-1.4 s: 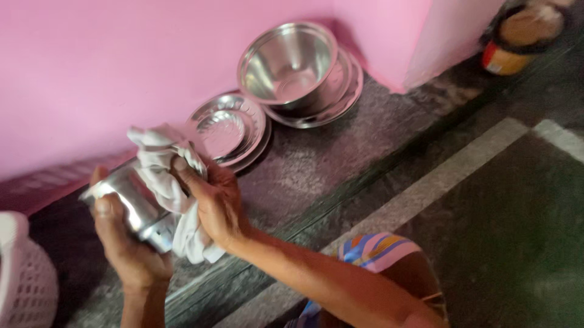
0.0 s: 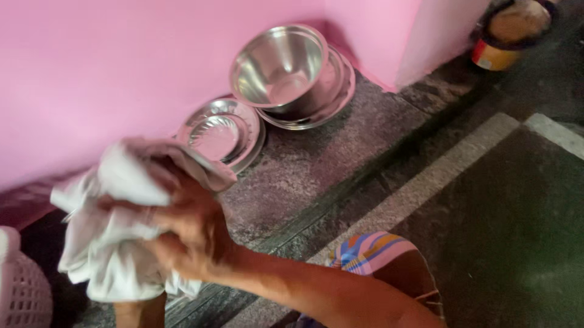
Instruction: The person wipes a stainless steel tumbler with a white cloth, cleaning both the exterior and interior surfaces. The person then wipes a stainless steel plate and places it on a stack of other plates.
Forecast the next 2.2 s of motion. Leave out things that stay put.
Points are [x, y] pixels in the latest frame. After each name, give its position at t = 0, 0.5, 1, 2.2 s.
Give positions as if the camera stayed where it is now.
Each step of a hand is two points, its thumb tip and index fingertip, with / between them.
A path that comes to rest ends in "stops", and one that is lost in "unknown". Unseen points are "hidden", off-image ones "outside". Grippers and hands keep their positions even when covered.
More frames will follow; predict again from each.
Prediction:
stainless steel tumbler: hidden [119, 217] [153, 251] [143, 218]
white cloth: [123, 214] [166, 217] [156, 186] [192, 221]
left hand: [74, 211]/[117, 183] [84, 225]/[120, 200] [89, 208]/[132, 186] [99, 207]/[143, 179]
right hand: [143, 207]/[146, 172] [151, 187]/[159, 151] [122, 240]/[122, 196] [173, 169]/[167, 167]

